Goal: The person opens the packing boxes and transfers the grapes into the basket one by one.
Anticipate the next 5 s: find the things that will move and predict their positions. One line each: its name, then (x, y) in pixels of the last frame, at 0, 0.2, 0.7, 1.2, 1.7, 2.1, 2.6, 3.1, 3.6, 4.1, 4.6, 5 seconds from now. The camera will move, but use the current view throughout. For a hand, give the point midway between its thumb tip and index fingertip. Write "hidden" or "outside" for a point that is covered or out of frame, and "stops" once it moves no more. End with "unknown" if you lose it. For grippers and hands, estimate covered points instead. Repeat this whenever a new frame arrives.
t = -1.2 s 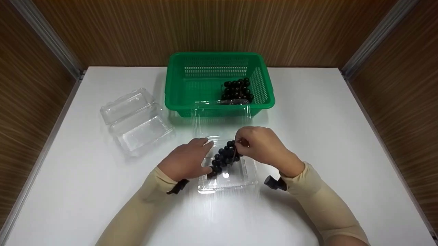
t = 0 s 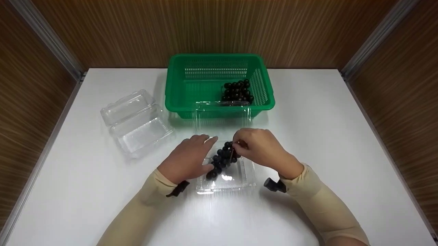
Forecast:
bunch of dark grapes: (223, 160) (223, 160) (223, 159) (224, 155) (226, 148) (227, 146) (235, 138) (239, 132) (241, 123) (243, 114) (245, 106) (244, 95)
clear plastic clamshell box: (224, 151) (224, 151) (224, 151) (224, 151) (224, 151) (224, 152) (224, 156) (225, 168) stops
left hand: (219, 150) (226, 147) (225, 144) (224, 140) (222, 133) (221, 131) (212, 125) (204, 119) (194, 115) (196, 114) (199, 116) (202, 118)
right hand: (241, 143) (240, 143) (239, 142) (237, 142) (237, 137) (241, 137) (251, 128) (256, 123) (256, 111) (258, 100) (259, 90) (258, 77)

